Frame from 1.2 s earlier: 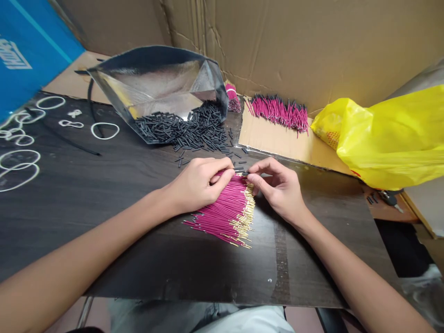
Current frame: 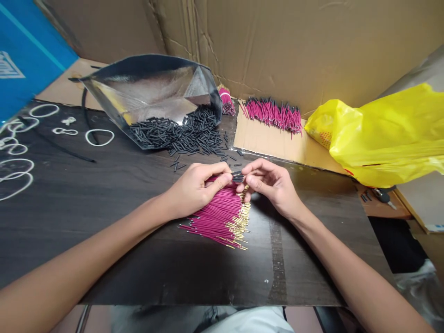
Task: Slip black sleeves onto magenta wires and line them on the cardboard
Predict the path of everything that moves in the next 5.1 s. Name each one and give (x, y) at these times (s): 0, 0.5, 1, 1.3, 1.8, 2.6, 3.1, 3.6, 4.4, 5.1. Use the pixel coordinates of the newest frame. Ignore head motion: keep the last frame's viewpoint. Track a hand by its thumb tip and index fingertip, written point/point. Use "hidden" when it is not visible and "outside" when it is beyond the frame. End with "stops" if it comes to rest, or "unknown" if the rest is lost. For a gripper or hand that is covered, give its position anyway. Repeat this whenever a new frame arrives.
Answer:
small bunch of magenta wires: (228, 178) (232, 179) (233, 166) (227, 168) (227, 159) (287, 113) hidden hidden hidden hidden
left hand: (233, 177)/(230, 188) (235, 180)/(232, 192) (237, 165)/(238, 182) (233, 169)/(229, 177) (230, 162)/(231, 167) (207, 153)/(216, 160) (220, 172)/(220, 179) (229, 184)/(225, 179) (231, 177)/(225, 185) (233, 181)/(230, 189)
right hand: (247, 180)/(244, 176) (246, 179)/(242, 175) (223, 182)/(223, 186) (223, 179)/(224, 189) (228, 173)/(227, 180) (281, 98)/(286, 108) (251, 168)/(246, 167) (241, 163)/(239, 166) (254, 180)/(248, 180) (250, 183)/(248, 182)

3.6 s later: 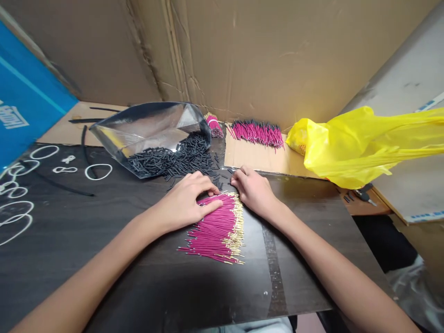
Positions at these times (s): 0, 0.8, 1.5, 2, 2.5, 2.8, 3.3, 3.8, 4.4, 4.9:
small bunch of magenta wires: hidden hidden (215, 199) (214, 196) (215, 196) (215, 201) (214, 201) (216, 202) (216, 201) (211, 187)
left hand: (223, 202)/(220, 197) (224, 195)/(220, 204) (227, 199)/(225, 206) (226, 195)/(223, 204) (227, 195)/(222, 206) (228, 200)/(220, 213) (227, 200)/(220, 214) (229, 201)/(227, 209) (229, 199)/(227, 208) (221, 184)/(220, 194)
right hand: (233, 181)/(232, 183) (245, 196)/(240, 197) (242, 199)/(240, 198) (244, 200)/(233, 188) (240, 207)/(232, 182) (243, 201)/(239, 179) (242, 202)/(237, 185) (242, 201)/(243, 176) (242, 200)/(240, 181) (234, 184)/(227, 178)

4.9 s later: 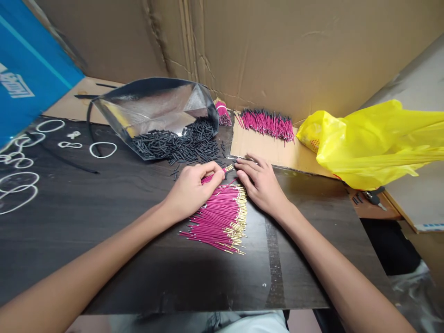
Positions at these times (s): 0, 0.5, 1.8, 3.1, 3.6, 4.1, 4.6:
small bunch of magenta wires: (215, 175) (212, 174) (216, 180) (216, 184) (219, 187) stops
left hand: (226, 173)/(223, 183) (223, 172)/(221, 183) (226, 180)/(222, 191) (225, 184)/(221, 195) (228, 188)/(224, 198) (230, 187)/(223, 199) (232, 190)/(225, 199)
right hand: (238, 174)/(232, 167) (245, 173)/(244, 171) (245, 181)/(241, 183) (244, 184)/(239, 187) (236, 194)/(240, 186) (239, 191)/(239, 191) (238, 190)/(239, 192)

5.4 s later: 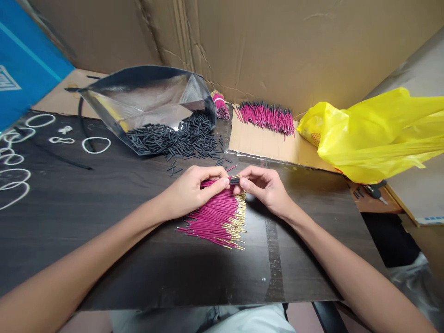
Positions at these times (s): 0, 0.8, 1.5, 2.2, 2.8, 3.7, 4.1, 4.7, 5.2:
small bunch of magenta wires: (221, 182) (202, 164) (202, 170) (204, 173) (199, 168) (200, 167) (202, 169) stops
left hand: (231, 183)/(225, 192) (215, 161)/(212, 173) (213, 172)/(207, 183) (215, 175)/(208, 187) (211, 169)/(207, 179) (211, 166)/(208, 177) (211, 169)/(209, 179) stops
right hand: (238, 184)/(235, 186) (229, 161)/(232, 164) (228, 168)/(222, 168) (221, 174)/(226, 163) (234, 162)/(229, 158) (228, 173)/(227, 176) (233, 164)/(231, 168) (232, 164)/(226, 164) (232, 165)/(226, 167)

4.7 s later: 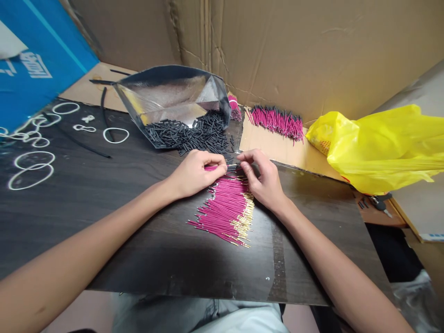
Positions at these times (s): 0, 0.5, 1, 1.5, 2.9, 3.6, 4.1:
small bunch of magenta wires: (216, 167) (217, 167) (219, 169) (219, 170) (222, 168) (223, 167) (231, 157)
left hand: (227, 169)/(221, 179) (225, 169)/(221, 179) (228, 170)/(222, 181) (228, 172)/(220, 182) (224, 169)/(214, 181) (231, 165)/(222, 178) (237, 158)/(234, 171)
right hand: (244, 163)/(239, 163) (244, 164)/(238, 165) (240, 167)/(238, 165) (238, 170)/(241, 165) (234, 169)/(234, 165) (238, 165)/(236, 164) (221, 167)/(224, 173)

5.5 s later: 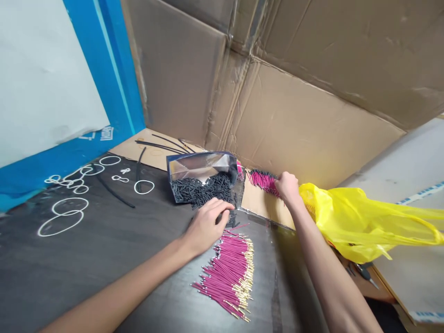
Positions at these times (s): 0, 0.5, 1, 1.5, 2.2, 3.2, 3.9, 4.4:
single magenta wire: (237, 227) (237, 227) (244, 226) (249, 226) (259, 217) (258, 217) (246, 225) (230, 208)
left hand: (228, 210)/(235, 213) (224, 215)/(228, 218) (225, 221)/(229, 224) (229, 227)/(231, 231) (231, 219)/(229, 232) (242, 234)/(239, 241) (244, 213)/(243, 220) (233, 205)/(232, 215)
right hand: (280, 182)/(278, 182) (252, 225)/(247, 221) (252, 226)/(251, 229) (258, 228)/(258, 234) (260, 225)/(256, 221) (256, 230)/(252, 224) (251, 237)/(247, 236) (245, 224)/(237, 221)

